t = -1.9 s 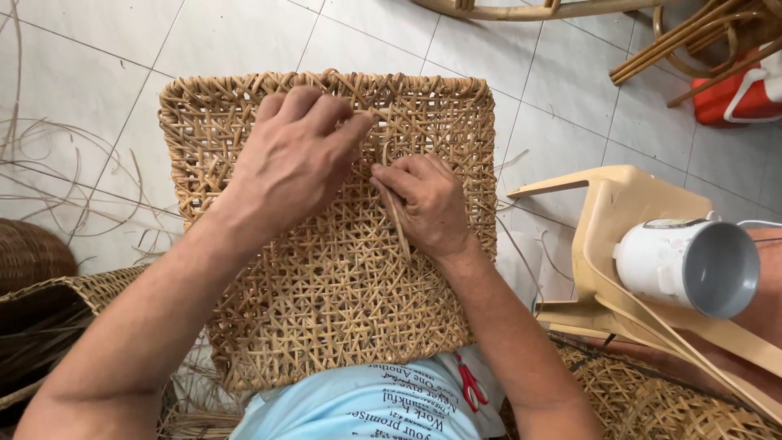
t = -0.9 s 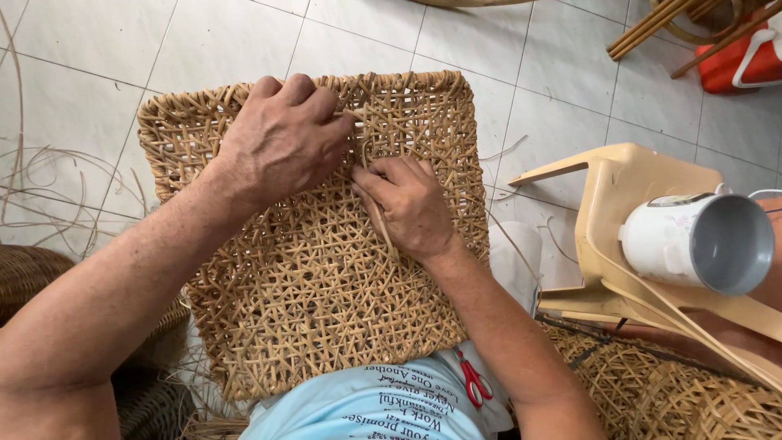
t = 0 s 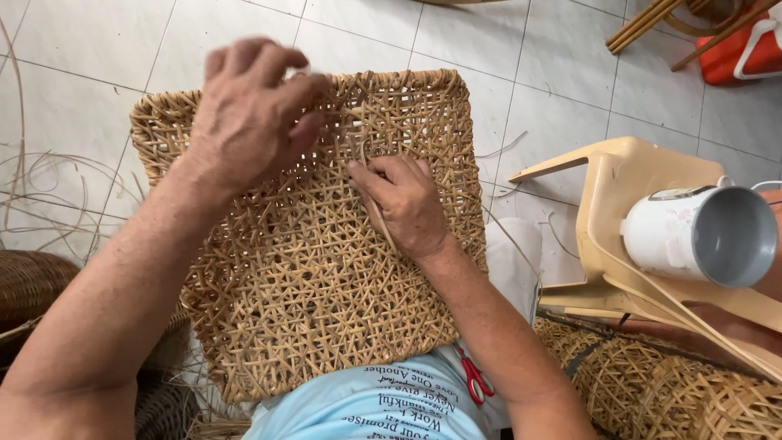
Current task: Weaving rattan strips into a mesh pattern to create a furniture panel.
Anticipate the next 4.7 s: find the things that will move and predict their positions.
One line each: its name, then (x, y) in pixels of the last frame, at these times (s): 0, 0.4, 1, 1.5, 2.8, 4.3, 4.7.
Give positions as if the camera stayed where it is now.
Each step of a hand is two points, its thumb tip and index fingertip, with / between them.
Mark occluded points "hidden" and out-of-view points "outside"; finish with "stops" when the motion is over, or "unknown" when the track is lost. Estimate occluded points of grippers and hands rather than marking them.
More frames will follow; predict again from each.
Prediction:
woven rattan mesh panel: (319, 231) (320, 229) (319, 231) (315, 236) (303, 230) (307, 234) (308, 233)
thin rattan strip: (380, 222) (379, 224) (379, 222) (380, 220) (352, 227) (412, 215) (387, 224)
left hand: (326, 116)/(320, 73) (315, 108)/(283, 95) (312, 117)/(290, 63) (327, 127)/(333, 74) (295, 224)/(315, 215) (356, 221)/(371, 210) (352, 242)/(364, 228)
right hand: (355, 180)/(351, 172) (352, 180)/(348, 175) (353, 177)/(349, 171) (352, 183)/(354, 179) (337, 248)/(339, 238) (354, 124)/(355, 135) (350, 175)/(349, 170)

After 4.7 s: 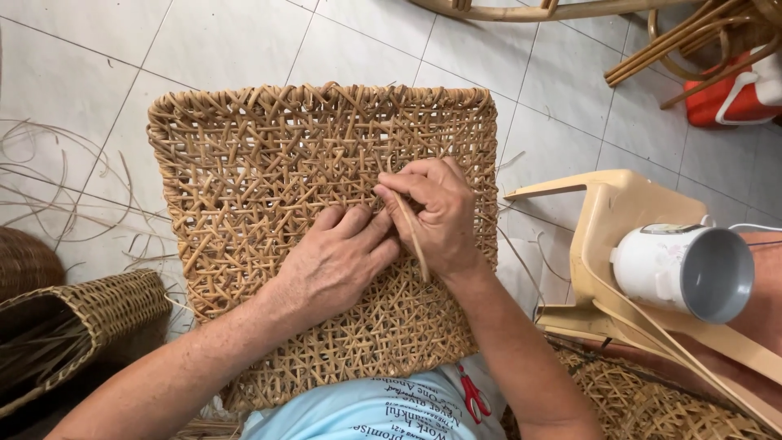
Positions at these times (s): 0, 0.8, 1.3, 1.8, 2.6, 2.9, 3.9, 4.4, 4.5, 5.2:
thin rattan strip: (413, 237) (394, 232) (395, 231) (384, 231) (324, 181) (396, 165) (349, 63) (339, 31) (346, 25) (341, 56)
left hand: (373, 251)/(384, 238) (353, 146)/(360, 138) (376, 135)/(364, 134) (347, 84)/(334, 86) (378, 95)/(372, 95) (361, 76)/(344, 94) (352, 27)/outside (360, 56)/(312, 51) (362, 57)/(334, 61) outside/(343, 16)
right hand: (381, 186)/(380, 180) (379, 187)/(377, 184) (378, 186)/(378, 184) (379, 182)/(380, 164) (370, 154)/(375, 156) (388, 150)/(387, 156) (375, 155)/(384, 158) (379, 177)/(389, 165) (381, 180)/(386, 165) (383, 149)/(403, 167)

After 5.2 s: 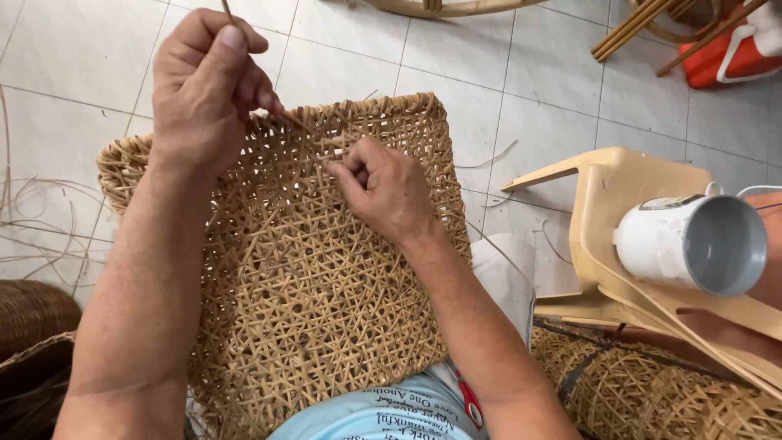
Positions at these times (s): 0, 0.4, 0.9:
thin rattan strip: (259, 83) (241, 83) (246, 81)
left hand: (237, 29)/(250, 43) (210, 36)/(229, 49) (217, 44)/(236, 61)

